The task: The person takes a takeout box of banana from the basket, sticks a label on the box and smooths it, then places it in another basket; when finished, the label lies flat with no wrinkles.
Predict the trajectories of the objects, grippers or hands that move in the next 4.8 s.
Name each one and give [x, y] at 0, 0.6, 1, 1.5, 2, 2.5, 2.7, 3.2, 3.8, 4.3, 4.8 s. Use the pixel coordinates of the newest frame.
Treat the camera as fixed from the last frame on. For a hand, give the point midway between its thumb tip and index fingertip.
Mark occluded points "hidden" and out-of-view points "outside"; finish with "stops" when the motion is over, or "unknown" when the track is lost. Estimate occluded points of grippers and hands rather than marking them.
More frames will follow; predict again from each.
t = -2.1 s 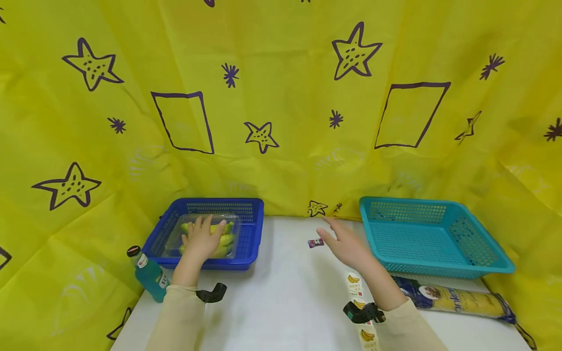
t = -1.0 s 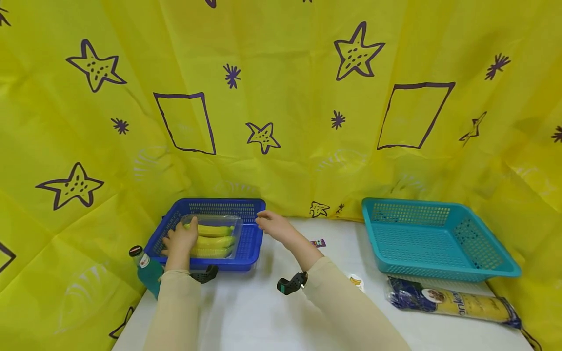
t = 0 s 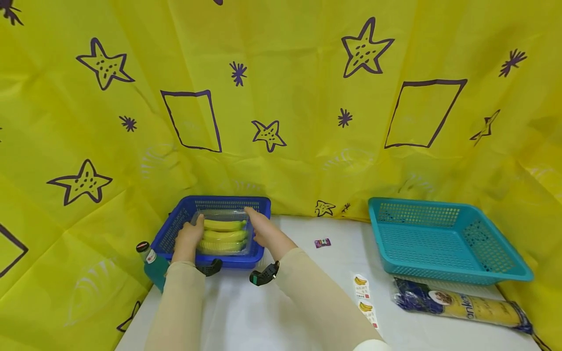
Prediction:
clear plastic box of bananas: [222, 233] [223, 233] [221, 231] [226, 220] [237, 214] [255, 209] [270, 213] [304, 232] [318, 255] [315, 264] [312, 266]
left hand: [196, 220] [196, 220] [193, 216] [196, 205] [204, 196] [223, 193] [236, 196] [269, 216] [284, 237] [282, 246] [281, 250]
right hand: [251, 209] [249, 214] [247, 213] [256, 207] [273, 206] [294, 198] [312, 197] [350, 212] [361, 235] [357, 245] [354, 247]

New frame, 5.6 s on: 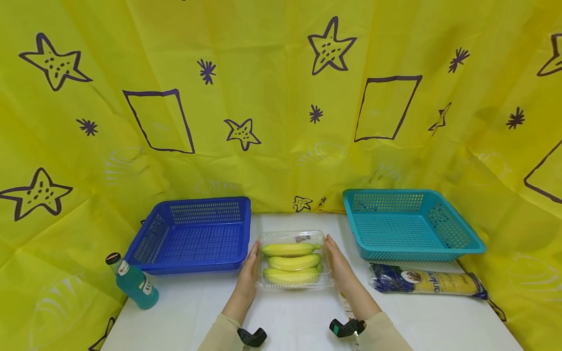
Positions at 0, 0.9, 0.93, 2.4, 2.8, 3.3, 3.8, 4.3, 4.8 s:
right hand: [331, 238] [342, 269] [342, 270] [344, 272] stops

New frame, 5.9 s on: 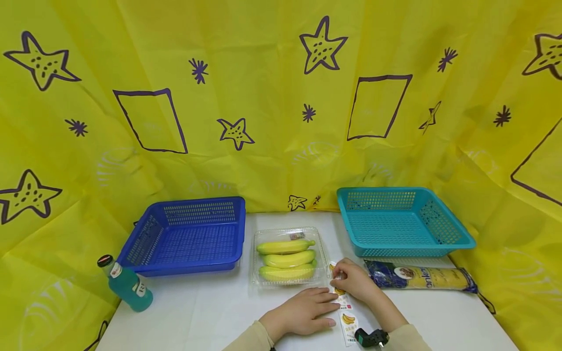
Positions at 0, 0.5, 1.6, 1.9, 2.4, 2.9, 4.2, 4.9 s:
white banana label sticker: [332, 273] [332, 272] [335, 268] [335, 267] [338, 264] stops
right hand: [337, 281] [337, 281] [343, 265] [344, 264] [349, 258] [351, 257] [348, 261] [346, 259]

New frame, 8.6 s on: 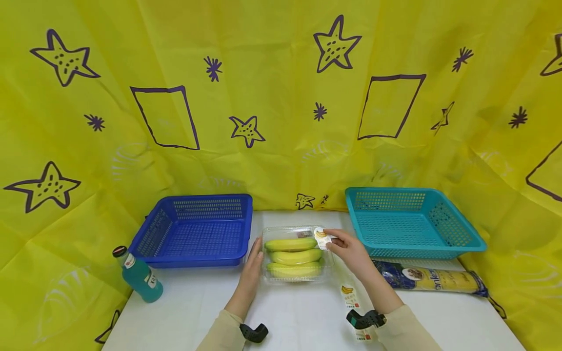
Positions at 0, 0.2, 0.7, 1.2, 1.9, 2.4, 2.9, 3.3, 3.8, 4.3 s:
white banana label sticker: [322, 238] [316, 238] [305, 237] [298, 239] [297, 242] stops
right hand: [328, 237] [323, 235] [311, 235] [304, 237] [302, 241] [302, 244] [301, 246] [302, 246] [302, 243] [307, 235]

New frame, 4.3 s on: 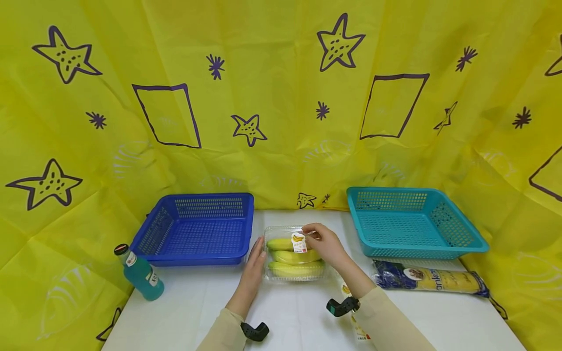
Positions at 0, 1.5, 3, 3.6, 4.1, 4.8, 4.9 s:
clear plastic box of bananas: [296, 255] [296, 255] [301, 249] [319, 234] [342, 223] [375, 215] [379, 214]
white banana label sticker: [299, 243] [299, 242] [304, 236] [321, 221] [344, 212] [379, 202] [384, 202]
left hand: [268, 245] [267, 246] [270, 239] [285, 224] [307, 214] [341, 206] [346, 207]
right hand: [308, 235] [336, 242] [340, 237] [361, 220] [386, 210] [421, 202] [426, 202]

